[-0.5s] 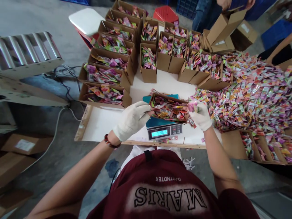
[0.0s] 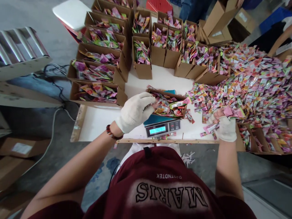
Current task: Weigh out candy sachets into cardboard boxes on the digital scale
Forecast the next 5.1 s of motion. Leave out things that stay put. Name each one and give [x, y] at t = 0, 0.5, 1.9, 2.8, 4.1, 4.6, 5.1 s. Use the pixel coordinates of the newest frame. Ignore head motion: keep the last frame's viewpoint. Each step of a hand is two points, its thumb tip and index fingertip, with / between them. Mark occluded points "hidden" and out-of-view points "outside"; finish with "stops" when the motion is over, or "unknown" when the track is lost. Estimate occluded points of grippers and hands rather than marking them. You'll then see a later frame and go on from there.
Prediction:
open cardboard box of candy sachets: [168, 104] [168, 104] [91, 115] [95, 103] stops
open cardboard box of candy sachets: [142, 57] [142, 57] [136, 53] [158, 101] [159, 98] [157, 97] [160, 98]
handful of pink candy sachets: [229, 113] [211, 111] hidden hidden hidden hidden hidden
few colorful candy sachets: hidden hidden hidden hidden hidden [190, 104] [156, 98]
left hand: [157, 104]/[156, 106] [167, 106]/[165, 106] [94, 123]/[103, 123] [113, 108]/[118, 102] [170, 115]/[170, 104] [171, 112]/[169, 102] [139, 112]/[142, 105]
right hand: [217, 111]/[221, 114] [199, 111]/[203, 109] [128, 64]/[132, 64] [175, 113]/[170, 107] unknown

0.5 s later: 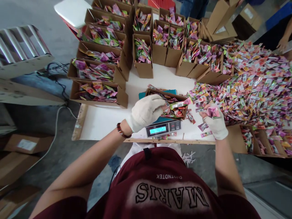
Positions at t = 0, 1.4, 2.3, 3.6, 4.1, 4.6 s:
open cardboard box of candy sachets: [168, 105] [91, 115] [95, 103] stops
open cardboard box of candy sachets: [143, 55] [134, 50] [158, 101] [159, 99] [158, 97] [160, 99]
few colorful candy sachets: hidden hidden hidden hidden [191, 104] [156, 98]
left hand: [166, 107]/[165, 107] [94, 123]/[103, 123] [112, 108]/[118, 102] [170, 116]/[170, 105] [171, 113]/[169, 102] [138, 114]/[142, 106]
right hand: [200, 113]/[204, 111] [128, 63]/[133, 63] [175, 114]/[170, 108] unknown

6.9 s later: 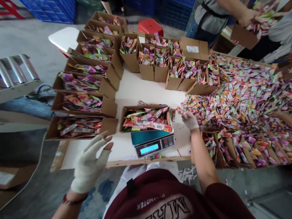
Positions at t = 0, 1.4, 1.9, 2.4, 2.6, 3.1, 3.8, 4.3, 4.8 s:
open cardboard box of candy sachets: [146, 119] [146, 119] [146, 119] [61, 180] [64, 162] [84, 137] [82, 131] stops
open cardboard box of candy sachets: [208, 148] hidden [204, 141] [154, 121] [150, 126] [149, 124] [148, 123] [149, 127] [151, 122]
open cardboard box of candy sachets: [225, 150] [225, 150] [225, 150] [225, 150] [225, 150] [225, 150] [225, 150] [225, 150] [219, 151]
left hand: [111, 146]/[113, 139] [112, 138]/[120, 134] [149, 131]/[152, 130] [64, 204]/[82, 195] [73, 175]/[83, 171] [92, 143]/[97, 140] [107, 142]/[109, 134] [131, 136]/[137, 129] [155, 136]/[155, 131]

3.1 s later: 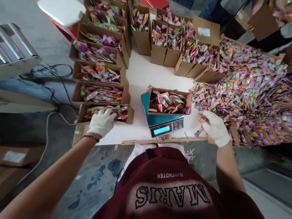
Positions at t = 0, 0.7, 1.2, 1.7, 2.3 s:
open cardboard box of candy sachets: [105, 114] [106, 107] stops
open cardboard box of candy sachets: [169, 103] [169, 102] [176, 103] [169, 102] [110, 146]
open cardboard box of candy sachets: [226, 133] [226, 133] [226, 133] [227, 131] [171, 109]
left hand: [113, 119]/[116, 118] [136, 115]/[136, 109] [162, 109]/[165, 105] [174, 115]/[173, 111] [114, 165]/[122, 158]
right hand: [201, 119]/[198, 115] [183, 108]/[178, 107] [218, 115]/[220, 108] [222, 133]/[223, 132] [179, 119]/[176, 117]

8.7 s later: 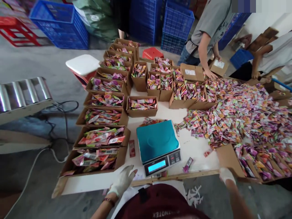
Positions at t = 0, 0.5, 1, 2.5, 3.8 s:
open cardboard box of candy sachets: hidden [239, 163] [161, 135] [155, 134] [155, 134]
open cardboard box of candy sachets: [154, 85] [154, 85] [154, 85] [159, 85] [182, 111]
open cardboard box of candy sachets: [166, 86] [166, 86] [166, 86] [171, 87] [179, 98]
open cardboard box of candy sachets: [161, 70] [161, 70] [161, 70] [161, 70] [160, 77]
open cardboard box of candy sachets: [179, 95] [179, 95] [179, 95] hidden [203, 147]
open cardboard box of candy sachets: [190, 95] [190, 95] [190, 95] hidden [203, 132]

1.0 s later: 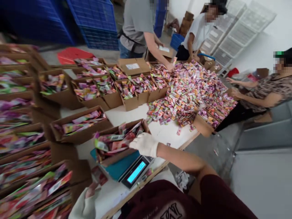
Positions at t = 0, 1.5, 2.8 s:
open cardboard box of candy sachets: [122, 143] [115, 147] [115, 147]
open cardboard box of candy sachets: [88, 94] [96, 92] [140, 109]
open cardboard box of candy sachets: [108, 90] [115, 89] [130, 97]
open cardboard box of candy sachets: [91, 72] [91, 72] [96, 82]
open cardboard box of candy sachets: [128, 94] hidden [174, 129]
open cardboard box of candy sachets: [142, 89] hidden [171, 117]

